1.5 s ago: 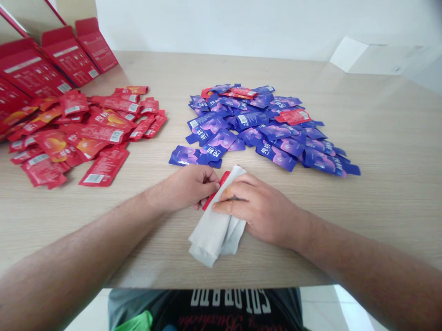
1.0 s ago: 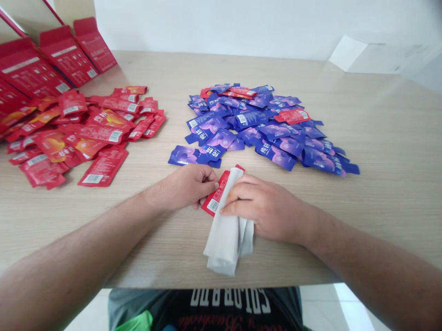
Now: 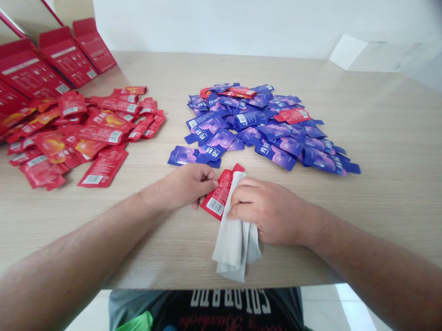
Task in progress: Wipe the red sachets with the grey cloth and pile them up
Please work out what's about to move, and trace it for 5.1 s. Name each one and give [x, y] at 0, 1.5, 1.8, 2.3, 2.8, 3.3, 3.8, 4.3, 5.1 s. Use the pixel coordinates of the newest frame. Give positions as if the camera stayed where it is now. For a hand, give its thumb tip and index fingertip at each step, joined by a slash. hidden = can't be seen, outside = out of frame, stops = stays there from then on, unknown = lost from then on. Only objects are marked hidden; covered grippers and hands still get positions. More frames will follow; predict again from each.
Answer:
grey cloth: [235, 232] [226, 216] [220, 221] [222, 209] [223, 210] [227, 204] [228, 198] [227, 211] [220, 216]
right hand: [238, 223]/[230, 220] [235, 205]/[227, 200] [229, 210]/[219, 206] [229, 203]/[219, 199] [233, 200]/[221, 194] [235, 195]/[221, 190] [238, 190]/[223, 186] [236, 198]/[222, 195] [230, 204]/[217, 200]

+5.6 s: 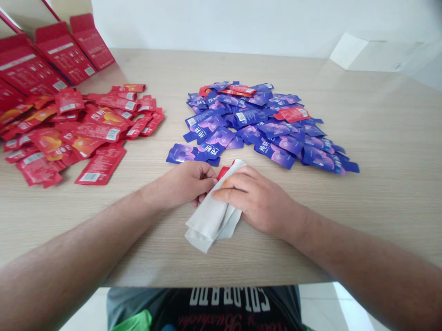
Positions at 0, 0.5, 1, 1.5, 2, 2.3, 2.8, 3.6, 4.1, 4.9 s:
grey cloth: [214, 212] [211, 227] [224, 198] [225, 206] [227, 194] [218, 210] [208, 215] [225, 200] [222, 230] [226, 193]
red sachet: [220, 177] [221, 185] [215, 185] [211, 196] [211, 191] [216, 184] [220, 177] [216, 184] [217, 178] [221, 175]
left hand: [220, 185]/[215, 190] [219, 187]/[215, 192] [221, 189]/[216, 193] [221, 189]/[217, 194] [220, 189]/[215, 194] [219, 185]/[215, 191] [219, 186]/[214, 191] [220, 183]/[214, 189] [216, 173]/[211, 179] [221, 182]/[215, 188]
right hand: [223, 207]/[212, 203] [217, 221]/[208, 219] [234, 190]/[222, 185] [235, 192]/[222, 190] [237, 188]/[224, 184] [227, 201]/[216, 196] [218, 208]/[208, 203] [239, 190]/[225, 186] [228, 215]/[220, 214] [236, 188]/[224, 183]

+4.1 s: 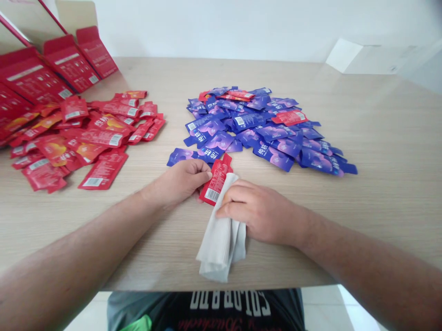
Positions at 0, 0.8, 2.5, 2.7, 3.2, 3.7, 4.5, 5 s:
grey cloth: [222, 233] [225, 196] [227, 202] [227, 205] [223, 208] [226, 202] [228, 190] [225, 211]
pair of red sachets: [238, 95] [238, 95] [238, 95] [238, 95] [238, 95] [238, 95] [246, 90] [250, 120]
left hand: [215, 176]/[211, 182] [220, 185]/[215, 191] outside [19, 123]/[30, 130] [137, 129]/[139, 132] [237, 93]/[243, 73] [244, 90]/[246, 85] [253, 112]/[258, 109]
right hand: [227, 218]/[220, 216] [235, 191]/[223, 186] [243, 191]/[227, 184] [243, 192]/[225, 185] [246, 189]/[229, 184] [247, 189]/[233, 179] [242, 187]/[233, 172] [239, 202]/[231, 191]

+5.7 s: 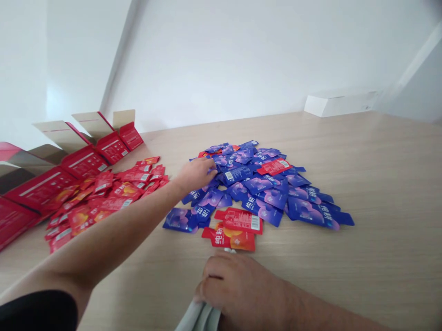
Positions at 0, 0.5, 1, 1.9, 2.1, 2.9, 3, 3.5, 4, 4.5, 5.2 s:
grey cloth: [200, 315] [228, 243] [228, 242] [228, 243] [228, 243] [205, 284] [205, 286] [206, 292] [229, 239] stops
pair of red and orange sachets: [203, 154] hidden hidden [206, 153] [207, 153] [207, 147] [207, 146] [229, 194] stops
red sachet: hidden hidden hidden hidden hidden [215, 149] hidden hidden hidden [231, 145] [246, 175]
left hand: [216, 172]/[215, 169] [218, 153]/[214, 143] [223, 151]/[226, 145] [210, 156]/[210, 152] [209, 158]/[210, 152] unknown
right hand: [205, 321]/[198, 301] [200, 292]/[204, 280] [201, 290]/[203, 277] [203, 289]/[207, 278] [203, 289]/[206, 278] [203, 288]/[203, 276] [207, 293]/[202, 276] [211, 296]/[203, 278] [202, 286]/[203, 273] [205, 284]/[206, 272] [207, 282]/[204, 272]

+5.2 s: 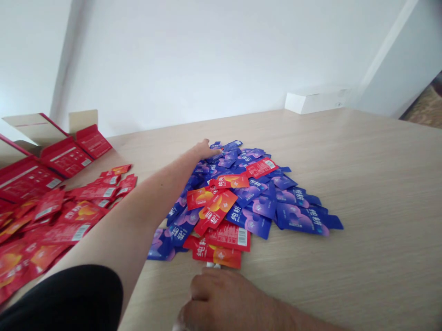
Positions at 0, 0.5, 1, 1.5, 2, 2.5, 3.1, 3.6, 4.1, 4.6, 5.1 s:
grey cloth: [213, 266] [213, 264] [213, 265] [212, 264] [213, 264] outside outside outside outside outside outside
red sachet: hidden hidden [213, 153] [216, 151] [215, 142] [205, 157] outside outside outside [157, 321] [162, 311]
left hand: [222, 153]/[211, 142] [215, 156]/[210, 143] [202, 160]/[196, 155] [219, 158]/[211, 150] [214, 142]/[212, 143] [199, 151]/[197, 157] outside outside outside outside outside
right hand: outside/[178, 325] outside/[183, 320] outside/[181, 322] outside/[180, 321] outside/[183, 321] outside outside outside outside outside outside

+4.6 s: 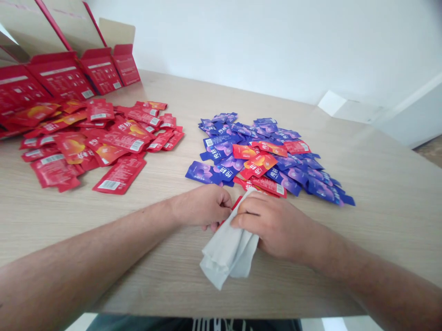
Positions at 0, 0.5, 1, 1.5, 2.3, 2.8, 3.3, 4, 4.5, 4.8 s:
grey cloth: [230, 244] [234, 240] [233, 248] [238, 241] [232, 262] [237, 244] [228, 255] [224, 258] [240, 240] [242, 239]
red sachet: [233, 208] [237, 204] [226, 223] [225, 224] [224, 233] [224, 230] [224, 226] [223, 232] [222, 236] [222, 240]
right hand: [242, 229]/[235, 229] [241, 230]/[234, 227] [243, 234]/[235, 230] [243, 231]/[236, 229] [242, 245]/[233, 240] [243, 237]/[236, 233] [240, 242]/[230, 236] [237, 245]/[226, 237] [243, 232]/[237, 228] [244, 230]/[238, 230]

